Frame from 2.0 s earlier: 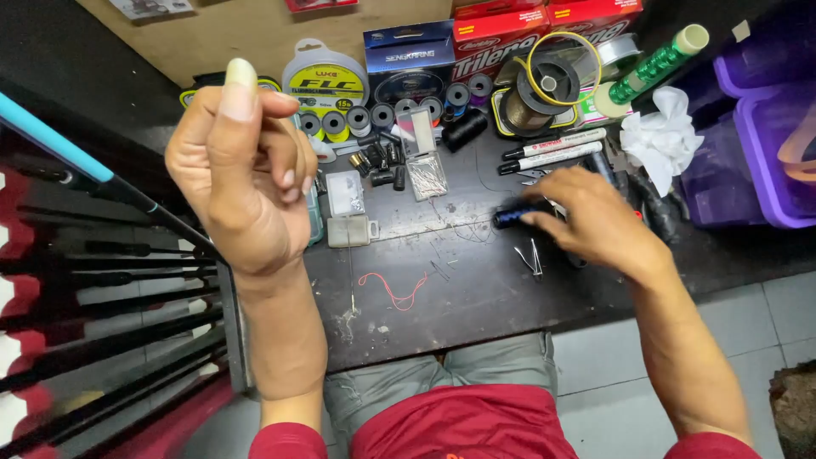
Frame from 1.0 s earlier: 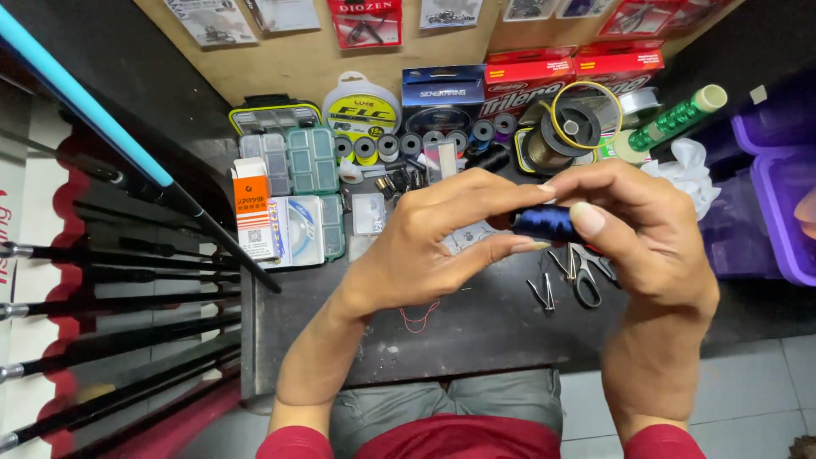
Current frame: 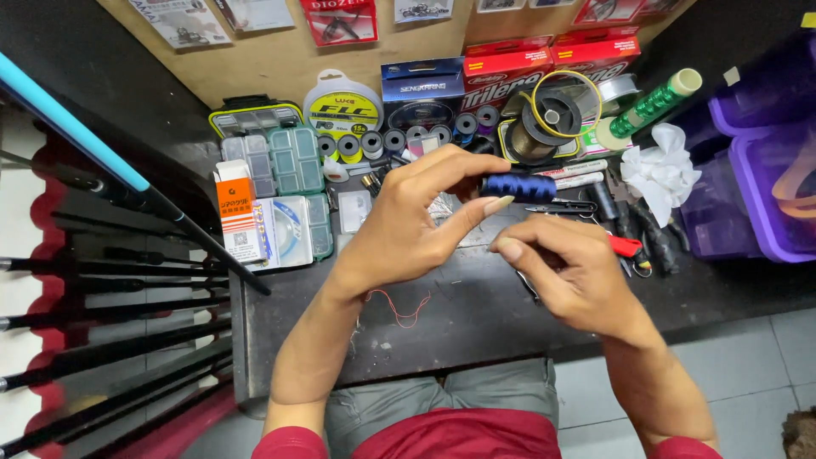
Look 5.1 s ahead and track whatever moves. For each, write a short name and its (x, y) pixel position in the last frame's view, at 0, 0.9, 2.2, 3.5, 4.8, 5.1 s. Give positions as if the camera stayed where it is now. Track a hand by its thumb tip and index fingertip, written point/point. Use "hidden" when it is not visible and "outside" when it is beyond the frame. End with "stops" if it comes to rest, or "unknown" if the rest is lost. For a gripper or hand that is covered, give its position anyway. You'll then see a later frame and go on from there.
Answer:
dark blue thread spool: (518, 187) (501, 196) (528, 217) (454, 158) (455, 195) (441, 190)
left hand: (500, 202)/(508, 170) (485, 207)/(496, 180) (508, 223)/(517, 196) (467, 166)/(453, 139) (457, 203)/(461, 175) (442, 195)/(444, 170)
right hand: (504, 243)/(499, 254) (500, 251)/(493, 262) (515, 224)/(508, 234) (480, 158)/(480, 161) (754, 91)/(764, 93) (750, 74)/(765, 81)

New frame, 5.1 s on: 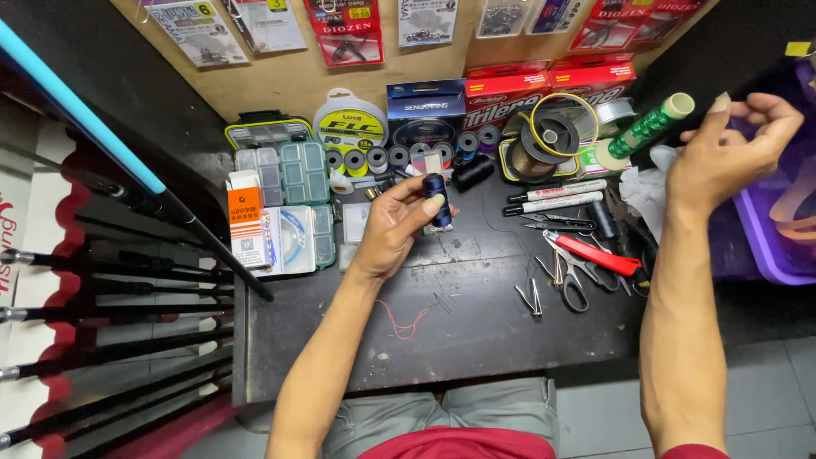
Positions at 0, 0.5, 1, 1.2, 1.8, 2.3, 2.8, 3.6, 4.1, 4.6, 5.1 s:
dark blue thread spool: (437, 201) (432, 195) (438, 197) (444, 197) (442, 200) (449, 216) (559, 234) hidden hidden hidden hidden
left hand: (438, 206)/(440, 183) (431, 201)/(434, 178) (443, 203)/(442, 172) (447, 206)/(445, 173) (439, 204)/(442, 174) (448, 213)/(460, 194) (476, 235)/(483, 213) (412, 190)/(429, 189) (365, 185)/(395, 186) (314, 297)/(331, 290) (361, 314)/(347, 302)
right hand: (735, 99)/(749, 106) (707, 105)/(723, 108) (504, 207)/(512, 192) (470, 213)/(476, 191) (453, 198)/(462, 179) (455, 219)/(448, 189) (556, 240)/(557, 208) (790, 258)/(787, 240) (550, 293)/(551, 278) (477, 316)/(475, 302) (469, 321)/(465, 309)

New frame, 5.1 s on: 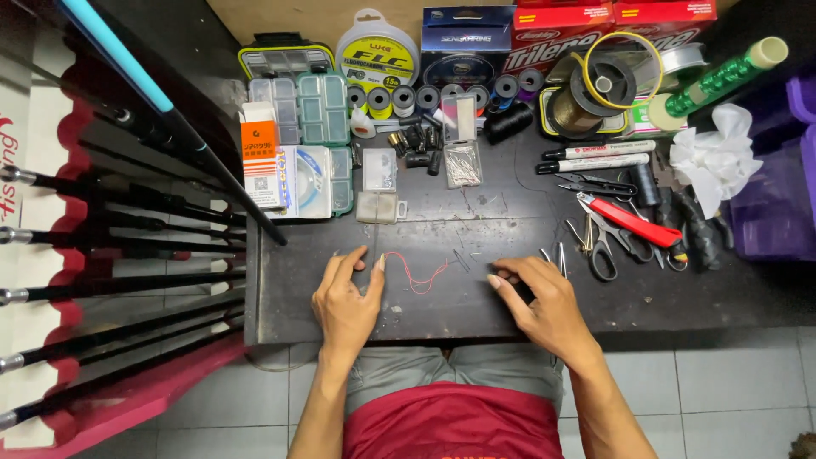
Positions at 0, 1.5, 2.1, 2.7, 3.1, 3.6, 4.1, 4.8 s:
crumpled white tissue: (714, 158) (707, 152) (710, 222) (663, 249) (582, 233) (445, 265) (468, 257) (477, 255)
thin metal needle: hidden hidden hidden (480, 209) (418, 223) (352, 237) (367, 238) (368, 237)
left hand: (379, 264)/(365, 251) (365, 270)/(366, 268) (389, 281)/(390, 275) (470, 226)/(473, 228) (440, 201)/(445, 233) (348, 258)/(368, 292) (383, 253)/(375, 280) (384, 253)/(381, 277)
right hand: (493, 280)/(490, 268) (706, 171)/(723, 146) (709, 233)/(718, 222) (660, 257)/(677, 242) (574, 251)/(590, 240) (457, 280)/(447, 262) (481, 267)/(468, 227) (477, 177)/(478, 176)

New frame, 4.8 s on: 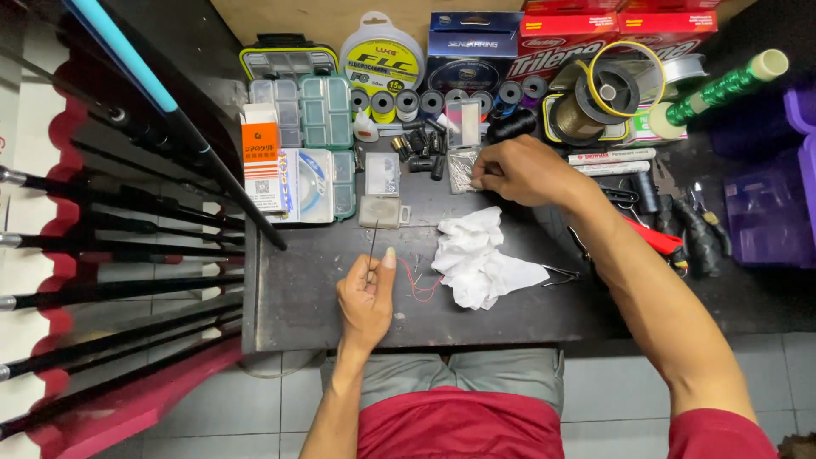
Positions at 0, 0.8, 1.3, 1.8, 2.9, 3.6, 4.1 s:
right hand: (482, 183)/(483, 181) (476, 182)/(483, 183) (480, 175)/(484, 174) (479, 181)/(481, 175) (480, 172)/(479, 161) (479, 194)/(471, 186) (480, 192)/(477, 190)

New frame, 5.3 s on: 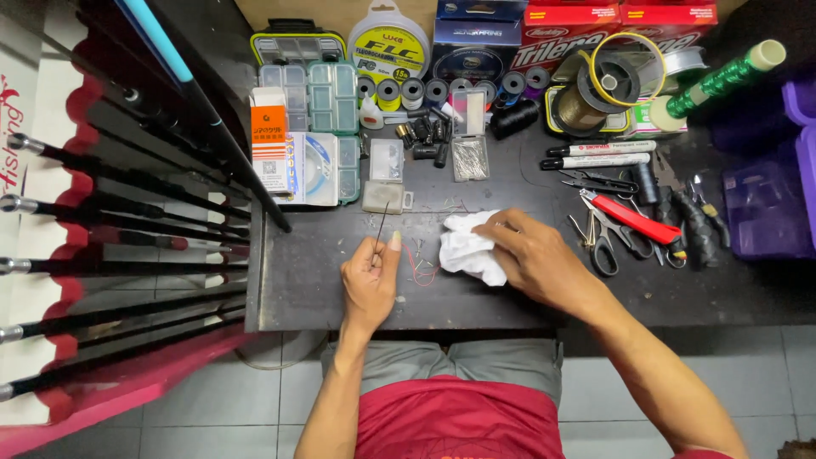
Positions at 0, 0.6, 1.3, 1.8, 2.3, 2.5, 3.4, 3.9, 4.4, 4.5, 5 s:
crumpled white tissue: (472, 247) (448, 243) (424, 206) (459, 249) (423, 247) (470, 250) (544, 194) (588, 125) (521, 191) (535, 217) (647, 244)
red thread loop: (420, 268) (420, 268) (420, 268) (420, 268) (412, 269) (409, 269) (375, 259) (382, 248) stops
thin metal needle: (381, 223) (368, 225) (399, 251) (403, 253) (404, 276) (387, 277) (335, 248) (321, 252) (321, 252) (319, 253) (335, 256)
left hand: (393, 244)/(388, 268) (383, 243)/(381, 268) (392, 270)/(392, 261) (378, 266)/(379, 282) (390, 284)/(390, 284) (369, 283)/(367, 282) (330, 264)/(324, 281) (330, 264)/(310, 290) (330, 262)/(312, 288) (330, 262)/(310, 289) (356, 257)/(339, 285)
right hand: (496, 245)/(474, 234) (460, 263)/(448, 232) (442, 217)/(429, 196) (466, 251)/(453, 235) (442, 255)/(418, 248) (485, 259)/(466, 256) (549, 197)/(543, 181) (584, 127)/(585, 135) (527, 186)/(539, 191) (527, 212)/(528, 215) (642, 236)/(660, 220)

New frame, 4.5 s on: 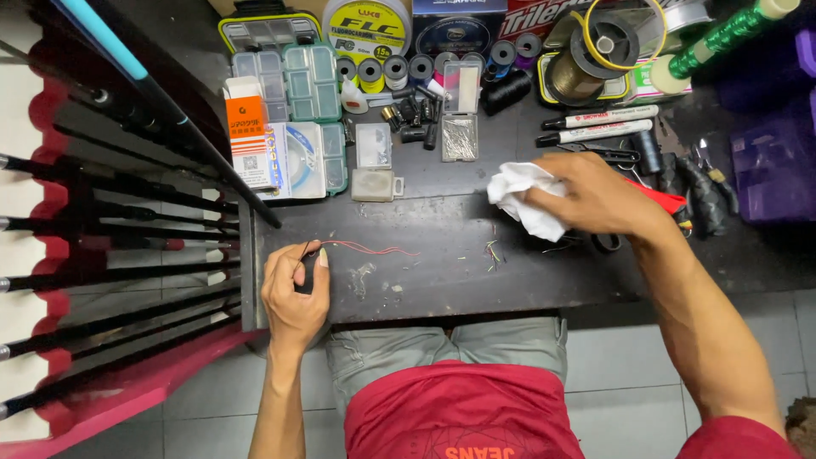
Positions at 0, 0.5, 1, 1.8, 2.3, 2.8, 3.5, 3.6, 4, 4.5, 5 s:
crumpled white tissue: (528, 198) (648, 218) (689, 181) (725, 195) stops
grey thread spool: (648, 153) (648, 153) (648, 153) (648, 153) (647, 148) (668, 133) (541, 200) (535, 202) (502, 200) (483, 224) (472, 217)
thin metal needle: (306, 249) (322, 252) (447, 190) (429, 204) (454, 223) (459, 216) hidden hidden hidden hidden hidden
metal rod guide: (560, 245) (560, 245) (560, 245) (564, 226) (569, 213) stops
left hand: (318, 257)/(299, 286) (344, 251)/(329, 281) (433, 218)/(428, 246) (421, 232)/(434, 236) (440, 237)/(437, 230) (446, 223)/(439, 213) (529, 214)/(533, 177) (523, 218)/(520, 183) (490, 219)/(483, 185) (474, 234)/(470, 208) (469, 231)/(458, 208)
right hand: (521, 192)/(523, 194) (645, 209)/(663, 190) (641, 182)/(706, 144) (577, 233)/(586, 226) (648, 177)/(648, 164) (669, 150)/(688, 123) (618, 225)/(576, 148) (626, 218)/(527, 164) (525, 234)/(506, 241) (511, 248)/(504, 262) (503, 236)/(496, 246)

